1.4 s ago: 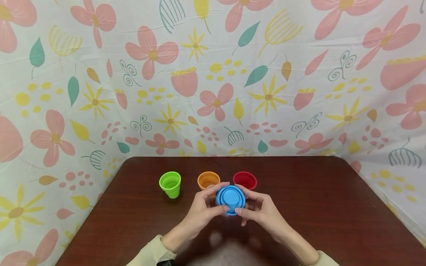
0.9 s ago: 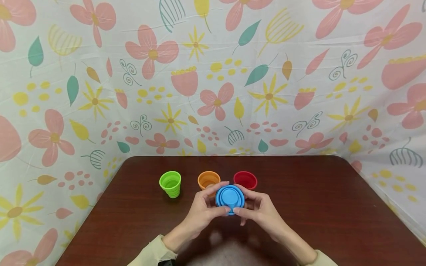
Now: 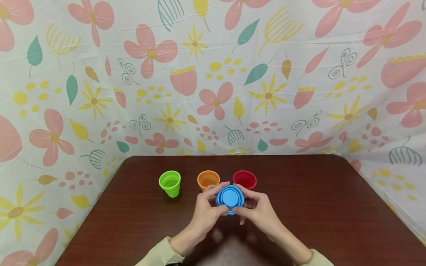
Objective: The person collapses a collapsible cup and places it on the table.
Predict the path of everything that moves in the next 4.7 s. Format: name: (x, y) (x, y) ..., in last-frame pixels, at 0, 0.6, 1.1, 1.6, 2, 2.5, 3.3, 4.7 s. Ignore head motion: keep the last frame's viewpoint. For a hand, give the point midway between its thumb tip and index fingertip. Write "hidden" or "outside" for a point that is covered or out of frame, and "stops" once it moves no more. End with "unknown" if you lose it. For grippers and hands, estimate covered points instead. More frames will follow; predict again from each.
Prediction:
right hand: (239, 196) (241, 197) (241, 197) (241, 196) (243, 196) (246, 190) (247, 191) (244, 196)

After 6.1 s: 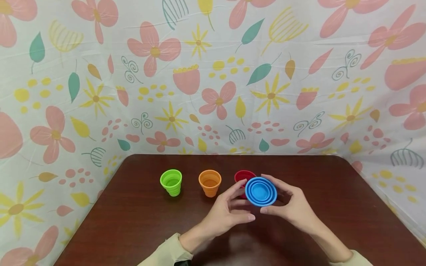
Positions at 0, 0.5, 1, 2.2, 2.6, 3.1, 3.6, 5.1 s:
blue collapsible cup: (261, 191) (284, 185) (291, 183) (288, 184) (289, 184) (289, 184) (289, 185) (292, 183)
left hand: (257, 195) (275, 199) (287, 202) (290, 195) (292, 195) (292, 196) (293, 197) (262, 202)
right hand: (269, 191) (291, 185) (299, 183) (295, 184) (295, 184) (296, 184) (296, 182) (273, 202)

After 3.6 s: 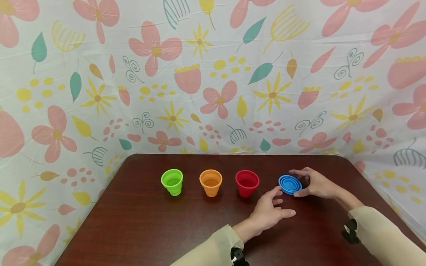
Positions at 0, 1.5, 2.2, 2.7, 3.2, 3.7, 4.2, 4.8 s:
left hand: (294, 197) (263, 202) (248, 196) (249, 191) (249, 183) (250, 181) (254, 182) (256, 182)
right hand: (298, 182) (275, 202) (269, 204) (268, 196) (266, 185) stops

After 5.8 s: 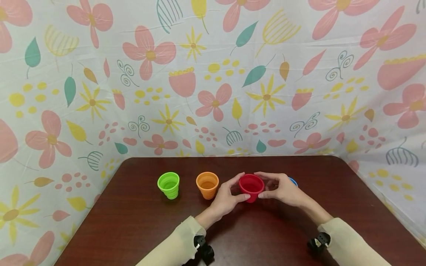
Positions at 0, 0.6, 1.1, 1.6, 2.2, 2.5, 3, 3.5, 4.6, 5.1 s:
red collapsible cup: (252, 188) (254, 189) (247, 192) (240, 193) (237, 196) (236, 197) (236, 199) (236, 201) (235, 200) (238, 197)
left hand: (255, 183) (257, 183) (250, 187) (243, 189) (239, 192) (238, 191) (237, 192) (238, 193) (235, 188) (236, 186)
right hand: (264, 185) (267, 185) (261, 189) (254, 191) (250, 194) (249, 193) (250, 191) (250, 192) (253, 192) (254, 189)

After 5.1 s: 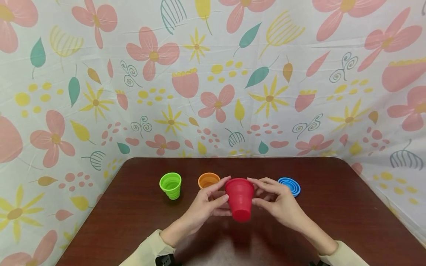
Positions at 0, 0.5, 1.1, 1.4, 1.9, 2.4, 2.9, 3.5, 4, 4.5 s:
right hand: (256, 191) (257, 192) (257, 191) (256, 189) (254, 191) (250, 190) stops

